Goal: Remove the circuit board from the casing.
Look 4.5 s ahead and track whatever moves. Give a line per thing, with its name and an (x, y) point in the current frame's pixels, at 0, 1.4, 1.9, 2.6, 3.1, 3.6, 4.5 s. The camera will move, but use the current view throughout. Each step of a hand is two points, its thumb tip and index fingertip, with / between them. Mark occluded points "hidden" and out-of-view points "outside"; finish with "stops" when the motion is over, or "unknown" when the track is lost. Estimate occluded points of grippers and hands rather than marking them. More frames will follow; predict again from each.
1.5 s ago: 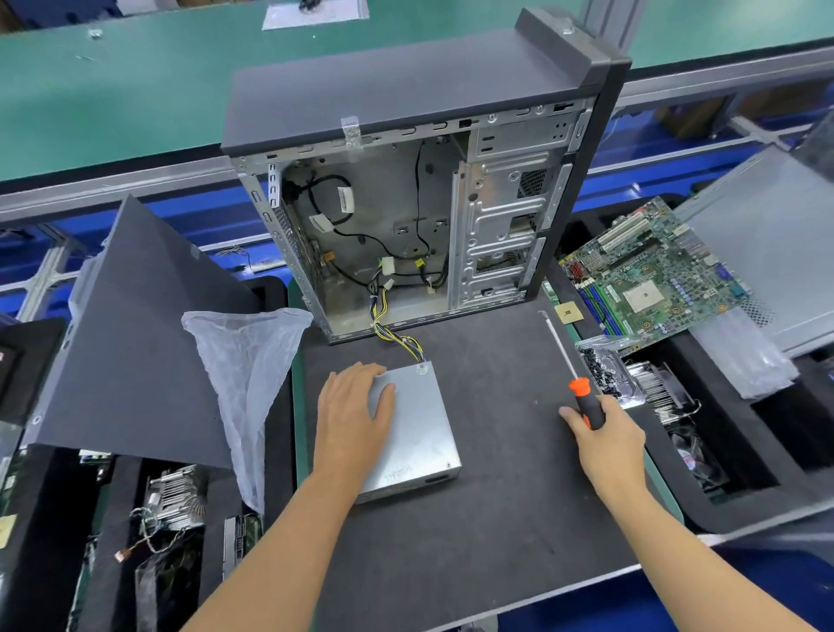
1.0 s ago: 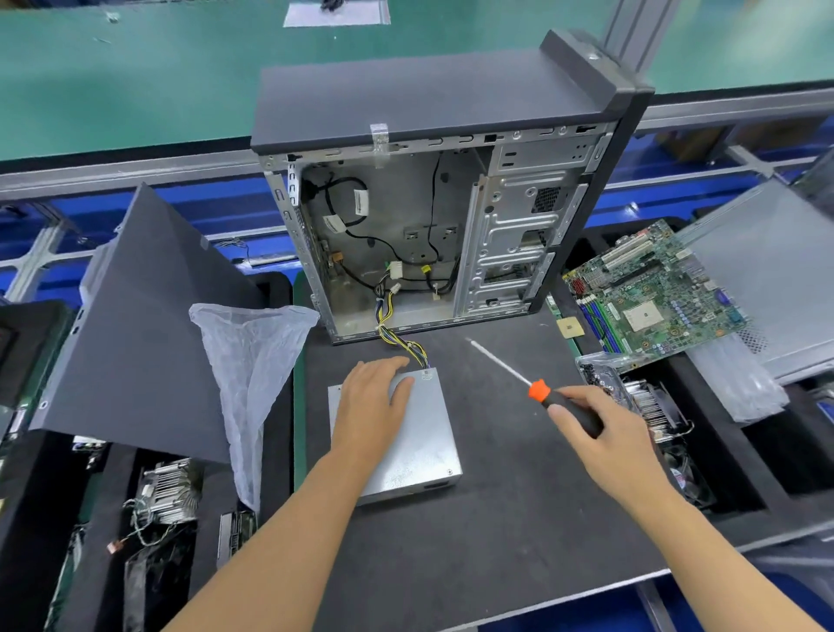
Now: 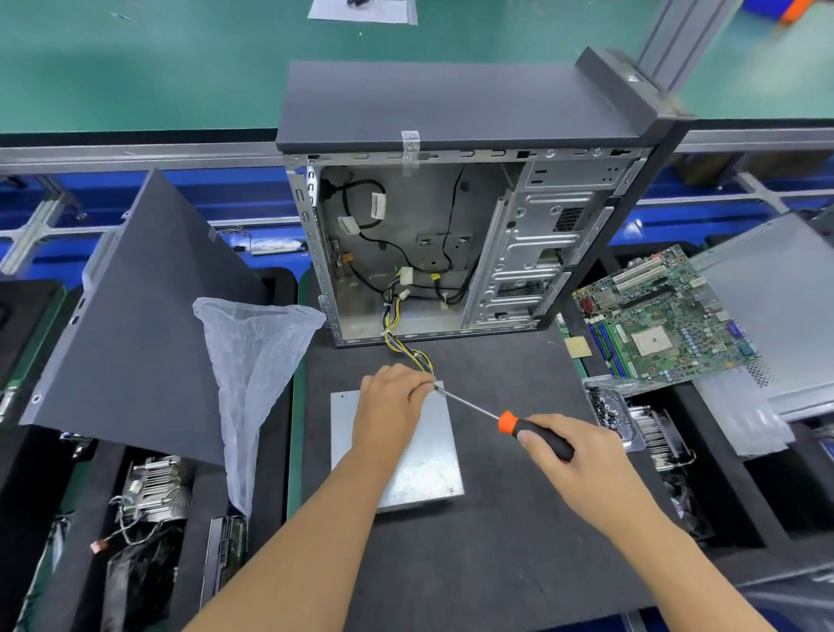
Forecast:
orange and black screwdriver: (506, 422) (439, 340) (442, 337) (450, 341) (451, 341) (444, 343) (448, 354)
left hand: (426, 381)/(433, 379) (435, 403)/(394, 365) (425, 413)/(383, 386) stops
right hand: (527, 438)/(519, 432) (398, 289)/(453, 279) (424, 293)/(462, 280) (426, 295)/(467, 290) (420, 317)/(457, 299) (434, 312)/(403, 275) (399, 285)/(425, 272)

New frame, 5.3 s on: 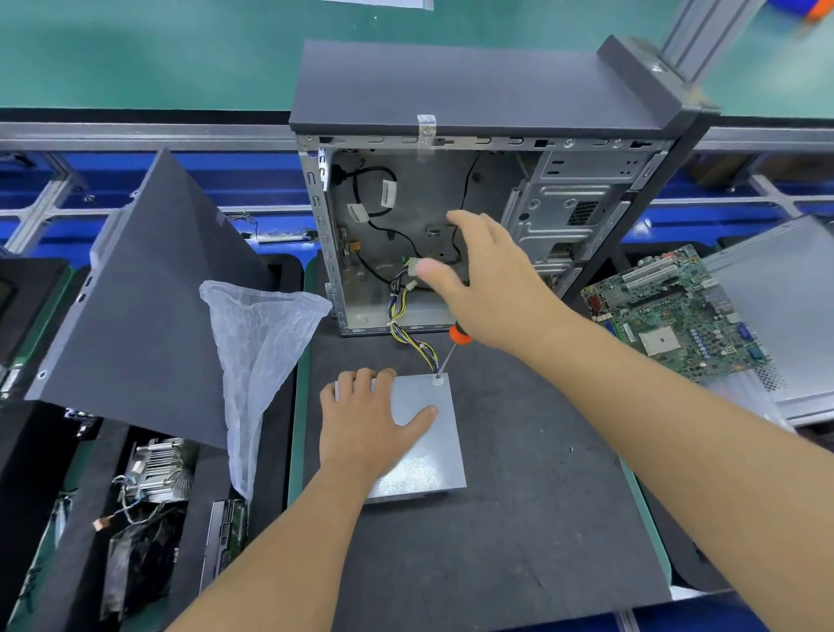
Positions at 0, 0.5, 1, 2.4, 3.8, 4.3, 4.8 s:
right hand: (421, 260)/(446, 214) (414, 263)/(470, 250) (445, 271)/(470, 259) (467, 298)/(456, 263) (458, 279)/(457, 237) (434, 266)/(477, 232) (451, 300)/(439, 244)

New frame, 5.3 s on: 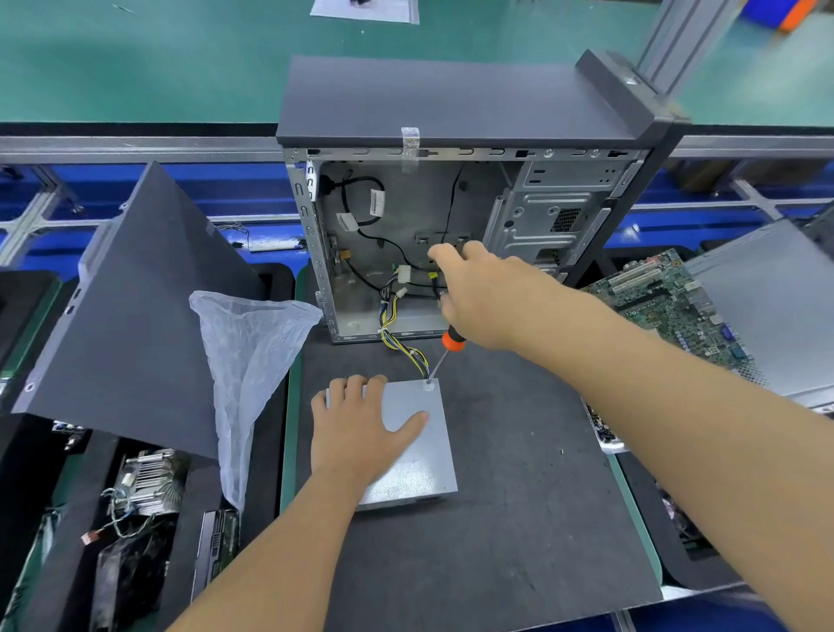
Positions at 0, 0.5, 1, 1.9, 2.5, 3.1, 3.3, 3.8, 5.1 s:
right hand: (452, 295)/(445, 260) (433, 287)/(456, 272) (414, 301)/(429, 267) (449, 311)/(433, 276) (418, 308)/(456, 289) (410, 313)/(428, 287) (434, 285)/(462, 275) (444, 324)/(441, 277) (442, 338)/(431, 288)

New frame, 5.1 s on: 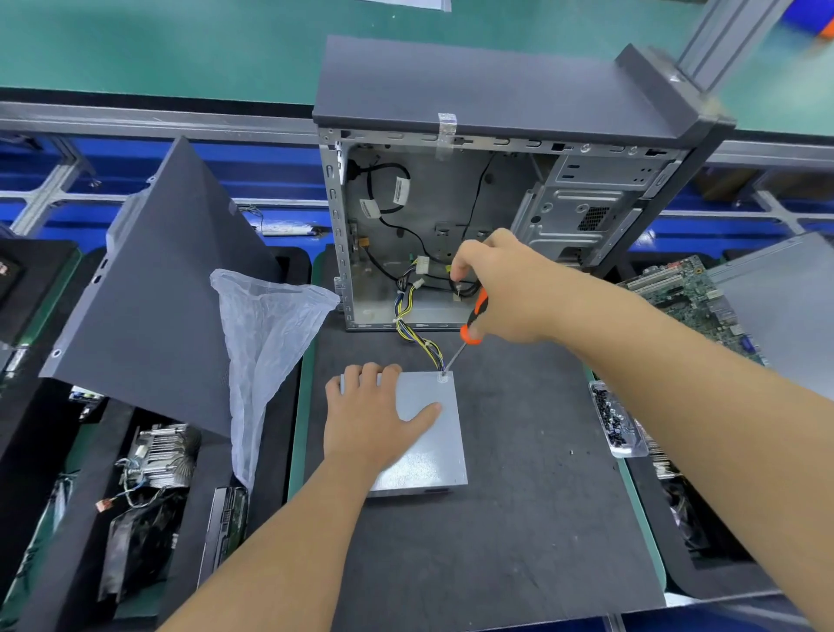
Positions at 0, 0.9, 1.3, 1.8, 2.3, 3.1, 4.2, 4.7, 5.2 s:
orange and black screwdriver: (470, 334) (478, 334) (478, 333) (478, 336) (489, 336) (486, 333) (480, 330) (487, 327) (491, 317)
left hand: (432, 402)/(392, 373) (433, 402)/(393, 371) (433, 402)/(393, 371) (434, 401)/(394, 370) (422, 402)/(407, 375) (459, 388)/(432, 372) (460, 385)/(431, 371) (441, 375)/(438, 374) (427, 365)/(428, 370)
right hand: (464, 330)/(456, 280) (485, 295)/(486, 268) (473, 287)/(484, 267) (473, 287)/(477, 279) (483, 289)/(511, 284) (494, 322)/(479, 279) (490, 313)/(481, 276) (484, 302)/(476, 281) (498, 285)/(496, 263)

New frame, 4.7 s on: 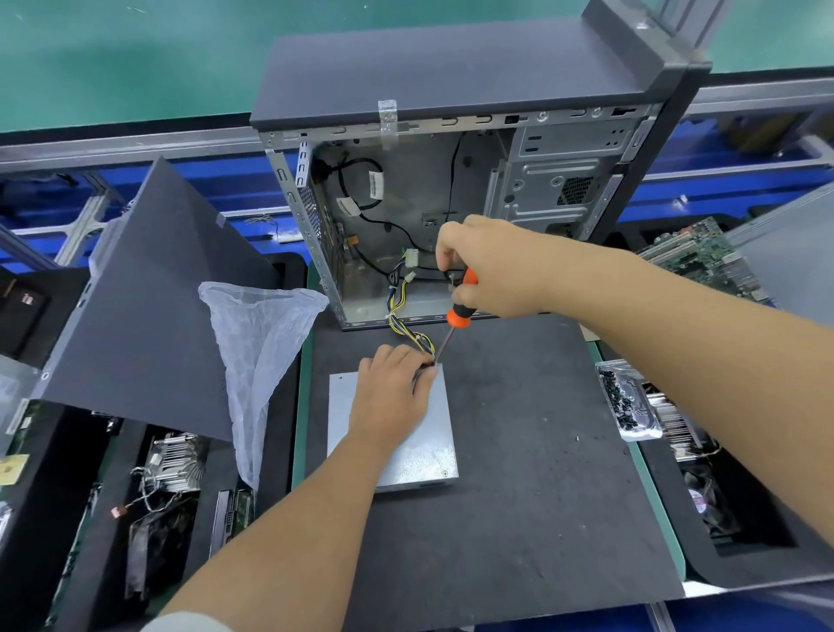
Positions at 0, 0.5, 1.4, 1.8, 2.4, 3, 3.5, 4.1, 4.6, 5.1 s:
orange and black screwdriver: (459, 317) (459, 306) (603, 411) (625, 451) (575, 438) (550, 422) (544, 404) (500, 381) (471, 383) (458, 386)
silver power supply unit: (391, 427) (391, 427) (391, 427) (391, 427) (391, 427) (392, 405) (390, 398) stops
left hand: (430, 368)/(428, 367) (414, 359)/(417, 363) (557, 433)/(562, 432) (557, 426)/(565, 429) (510, 468)/(482, 418) (446, 447)/(433, 405) (452, 422)/(436, 409) (454, 424)/(447, 427) stops
right hand: (453, 291)/(443, 270) (462, 272)/(459, 249) (641, 428)/(633, 431) (662, 477)/(650, 476) (631, 455)/(618, 446) (615, 386)/(598, 412) (604, 364)/(592, 395) (521, 312)/(552, 343) (462, 314)/(517, 330) (423, 344)/(501, 323)

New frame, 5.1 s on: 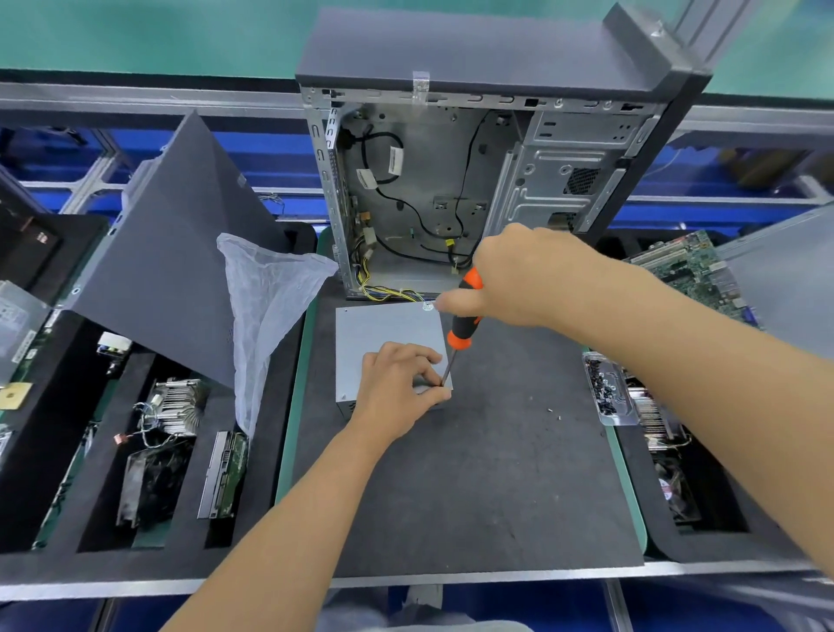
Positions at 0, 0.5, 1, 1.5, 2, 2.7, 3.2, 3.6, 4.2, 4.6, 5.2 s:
left hand: (450, 389)/(440, 388) (451, 393)/(436, 343) (467, 357)/(460, 336) (478, 342)/(463, 316) (457, 343)/(463, 318) (477, 358)/(475, 323) (465, 349)/(473, 337) (481, 352)/(471, 322) (492, 354)/(459, 332) (461, 345)/(463, 323) (465, 341)/(477, 306)
right hand: (431, 297)/(504, 284) (440, 329)/(465, 303) (432, 309)/(429, 278) (410, 288)/(483, 276) (486, 311)/(462, 294) (441, 306)/(468, 293) (451, 335)/(446, 306) (451, 306)/(490, 294) (444, 297)/(491, 291) (457, 330)/(440, 311) (480, 322)/(452, 300)

